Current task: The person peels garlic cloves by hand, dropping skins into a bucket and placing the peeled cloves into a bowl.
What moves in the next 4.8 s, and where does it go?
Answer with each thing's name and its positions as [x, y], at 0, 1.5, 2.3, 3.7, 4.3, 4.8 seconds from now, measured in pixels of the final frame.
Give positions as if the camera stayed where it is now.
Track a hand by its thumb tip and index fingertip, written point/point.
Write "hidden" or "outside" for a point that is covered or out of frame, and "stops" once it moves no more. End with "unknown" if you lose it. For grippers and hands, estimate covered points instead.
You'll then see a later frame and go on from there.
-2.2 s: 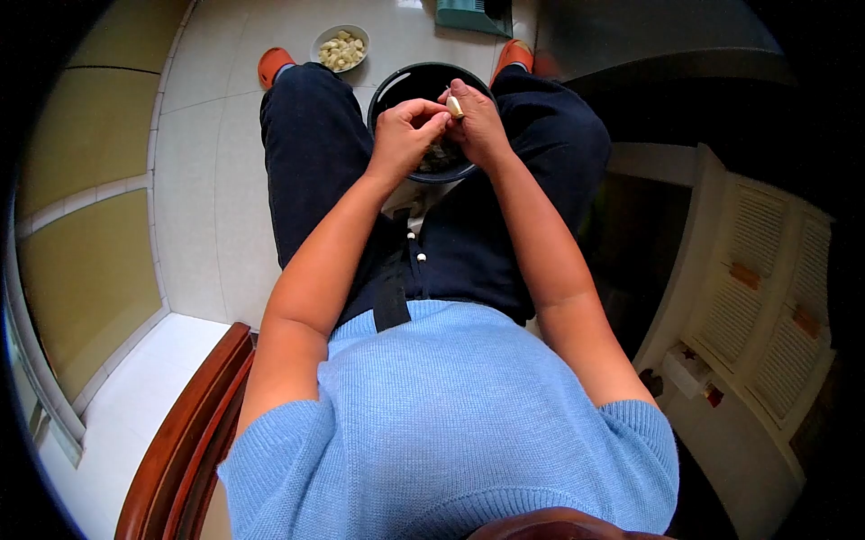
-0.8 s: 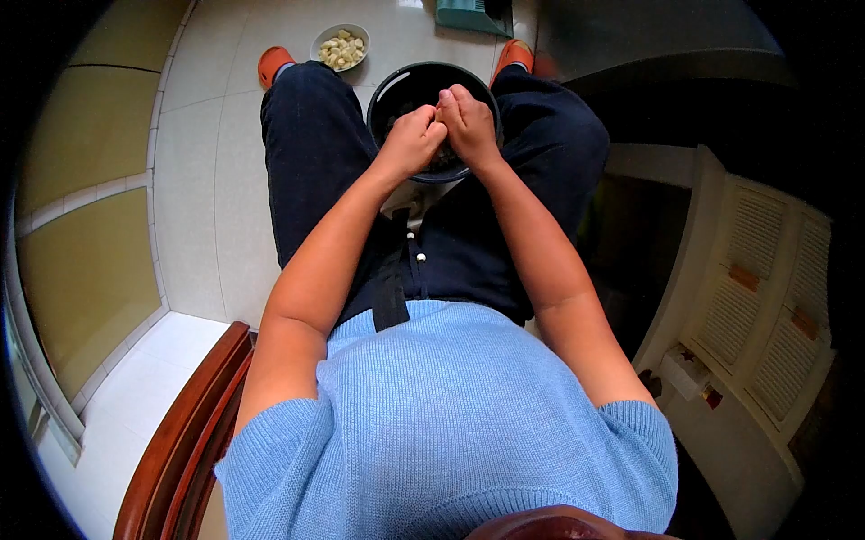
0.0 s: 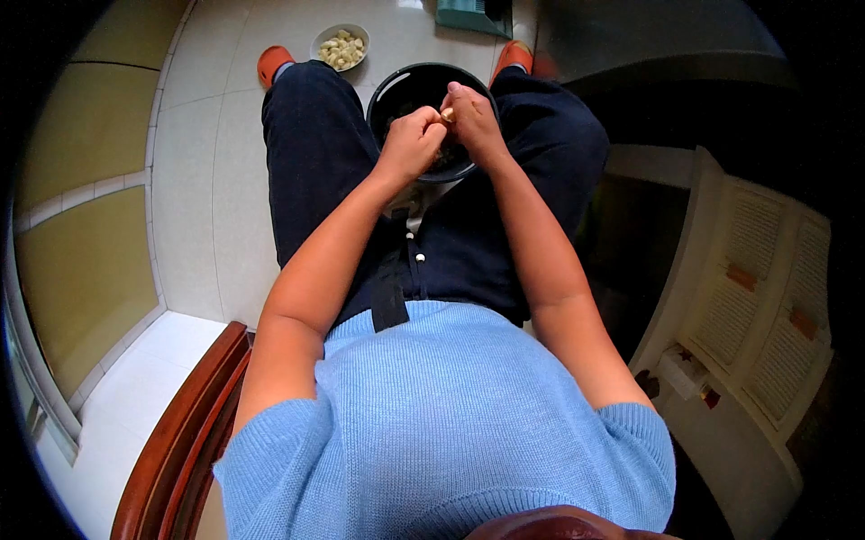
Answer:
garlic clove: [447, 115] [434, 101] [440, 114] stops
left hand: [439, 127]/[442, 132] [433, 106]/[432, 95] [437, 120]/[440, 111] [436, 121]/[440, 97] [433, 118]/[438, 89] [429, 130]/[434, 118]
right hand: [452, 88]/[443, 108] [443, 101]/[441, 101] [442, 111]/[445, 115] [438, 118]/[441, 117] [446, 115]/[437, 112] [423, 127]/[419, 107]

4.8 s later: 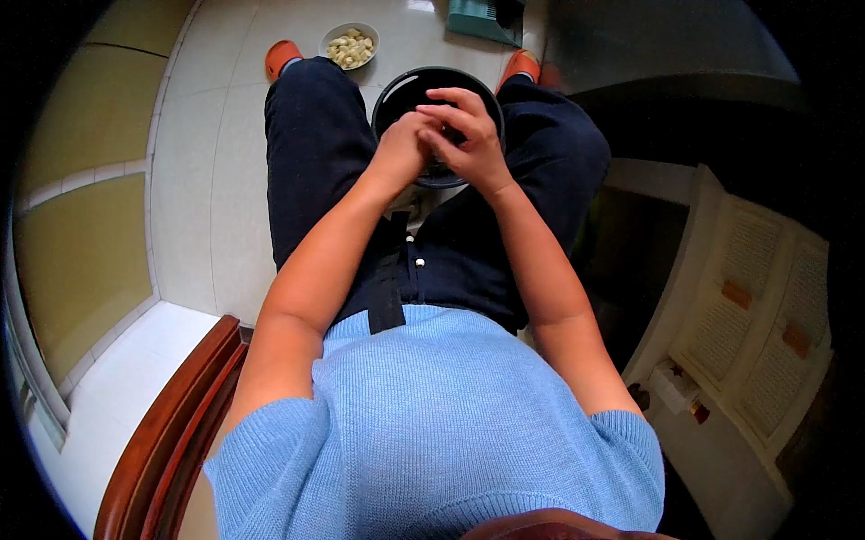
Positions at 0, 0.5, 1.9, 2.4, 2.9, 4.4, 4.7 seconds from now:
left hand: [434, 134]/[439, 121] [447, 124]/[454, 107] [431, 126]/[425, 127] [439, 124]/[437, 127] [438, 136]/[433, 138] [433, 108]/[436, 106] [433, 111]/[432, 113]
right hand: [429, 131]/[426, 110] [462, 105]/[466, 106] [445, 112]/[434, 106] [450, 107]/[439, 100] [444, 114]/[432, 115] [447, 105]/[434, 100] [442, 113]/[432, 109]

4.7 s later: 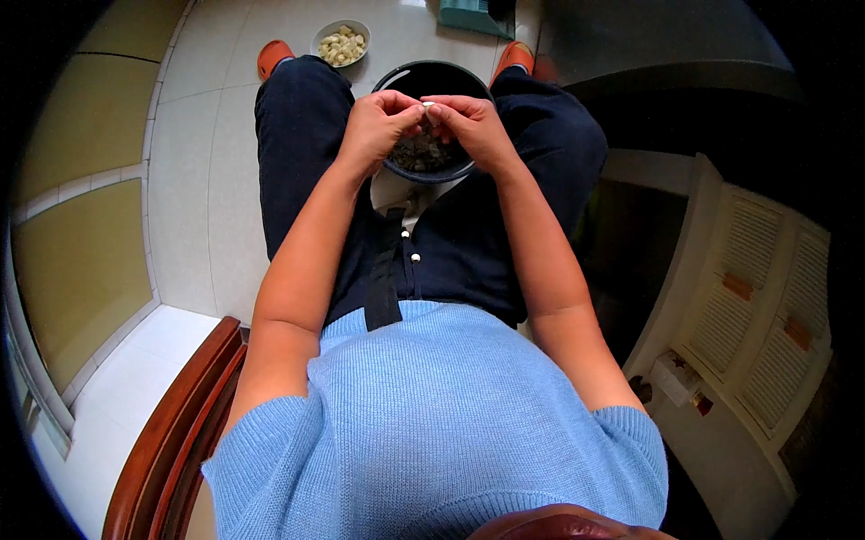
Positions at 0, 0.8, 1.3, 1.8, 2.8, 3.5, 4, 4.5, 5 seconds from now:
left hand: [423, 106]/[423, 109] [419, 104]/[419, 108] [421, 105]/[421, 108] [420, 118]/[413, 123] [415, 90]/[416, 82] [429, 101]/[432, 85] [426, 100]/[428, 91] [435, 110]/[438, 100] [419, 96]/[426, 92]

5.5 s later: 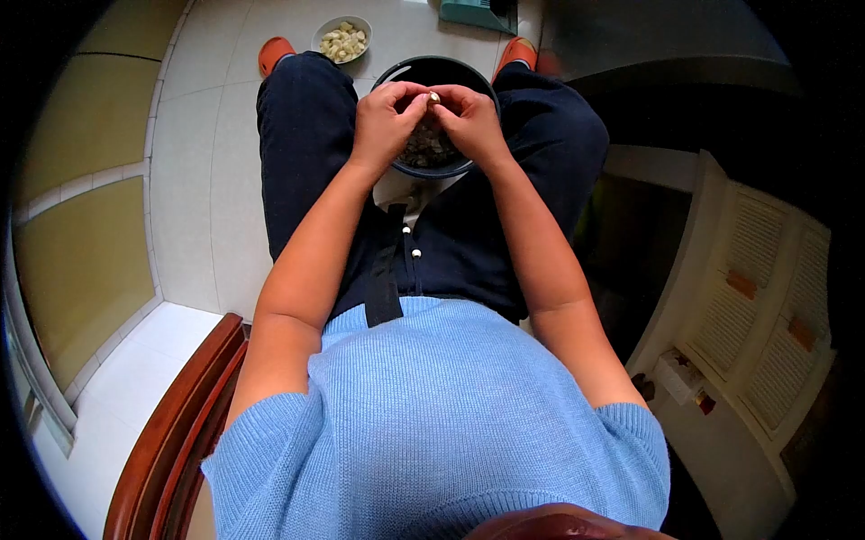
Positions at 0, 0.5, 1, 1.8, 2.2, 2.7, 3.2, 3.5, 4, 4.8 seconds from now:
garlic clove: [434, 99] [429, 108] [425, 112] [429, 105] [421, 111] [431, 94] [430, 94] [426, 93] [430, 96] [434, 101]
left hand: [425, 95]/[424, 91] [425, 109]/[421, 105] [422, 111]/[415, 108] [424, 108]/[421, 107] [421, 119]/[415, 119] [434, 102]/[433, 90] [427, 99]/[430, 87] [430, 98]/[428, 85] [435, 101]/[438, 92] [440, 105]/[444, 98]
right hand: [428, 105]/[426, 94] [432, 117]/[427, 100] [428, 121]/[421, 104] [433, 108]/[422, 90] [429, 119]/[420, 104] [441, 93]/[428, 84] [444, 94]/[437, 86] [441, 94]/[435, 92] [436, 104]/[431, 105] [436, 107]/[434, 111]

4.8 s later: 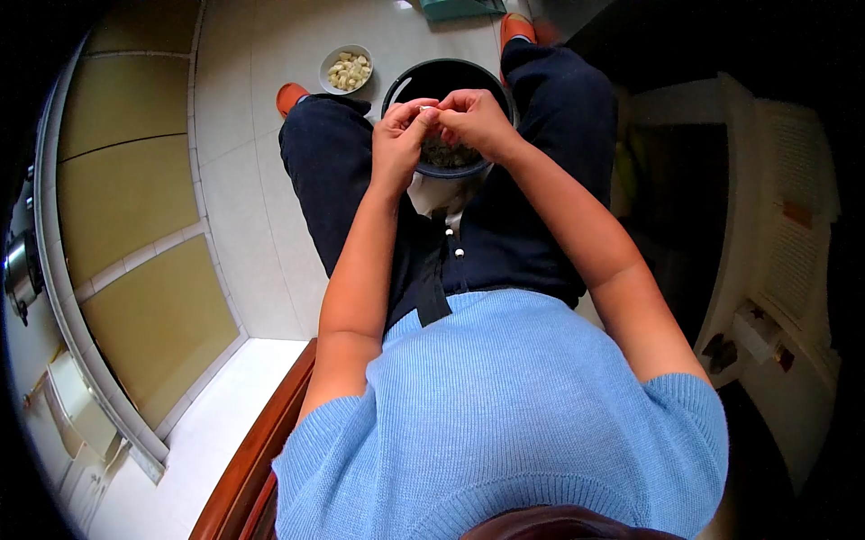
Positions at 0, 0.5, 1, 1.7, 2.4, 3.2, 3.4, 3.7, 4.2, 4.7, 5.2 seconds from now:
garlic clove: [428, 109] [419, 106] [421, 109] [423, 113] [426, 116] [409, 96] [413, 95] [417, 96] [419, 99] [428, 102] [438, 112]
left hand: [433, 112]/[437, 104] [426, 110]/[423, 93] [428, 129]/[431, 115] [427, 121]/[421, 108] [429, 127]/[427, 117] [407, 101]/[401, 84] [410, 100]/[404, 83] [417, 103]/[411, 85] [420, 105]/[413, 89] [424, 109]/[421, 96] [432, 118]/[435, 107]
right hand: [433, 114]/[434, 117] [435, 104]/[431, 97] [433, 124]/[435, 119] [428, 111]/[428, 108] [432, 113]/[430, 114] [430, 103]/[425, 99] [431, 103]/[426, 96] [433, 99]/[424, 90] [433, 102]/[425, 97] [432, 105]/[425, 101] [436, 113]/[432, 112]

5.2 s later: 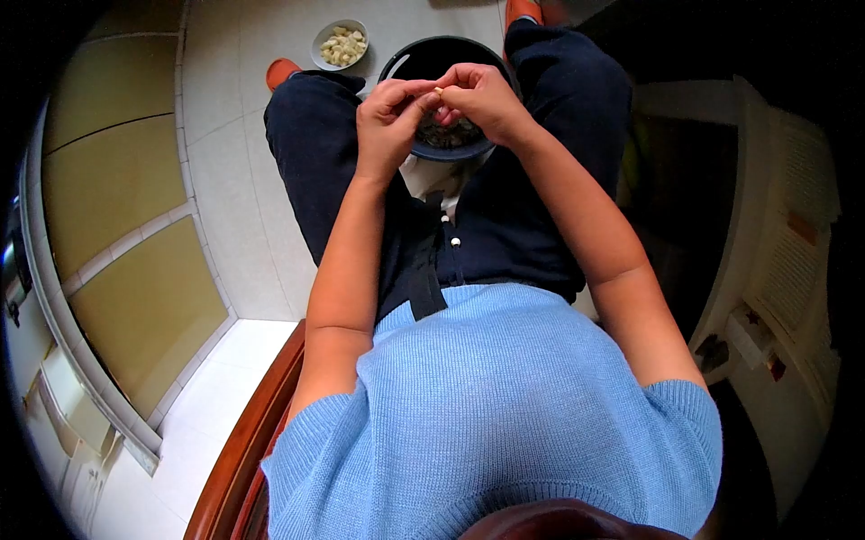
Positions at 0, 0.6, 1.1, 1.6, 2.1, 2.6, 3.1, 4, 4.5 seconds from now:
garlic clove: [438, 92] [435, 75] [439, 87] [442, 98] [442, 107] [444, 99] [447, 92] [443, 98] [443, 110]
left hand: [432, 98]/[435, 87] [423, 81]/[425, 74] [430, 92]/[432, 83] [438, 99]/[433, 98] [443, 118]/[447, 125] [436, 110]/[439, 118] [433, 102]/[444, 111] [437, 98]/[440, 98] [441, 106]/[436, 106]
right hand: [435, 93]/[432, 91] [442, 62]/[423, 59] [439, 69]/[434, 86] [437, 69]/[442, 86] [431, 82]/[442, 95] [427, 83]/[437, 96] [441, 59]/[440, 87] [434, 65]/[441, 88] [428, 78]/[439, 99]

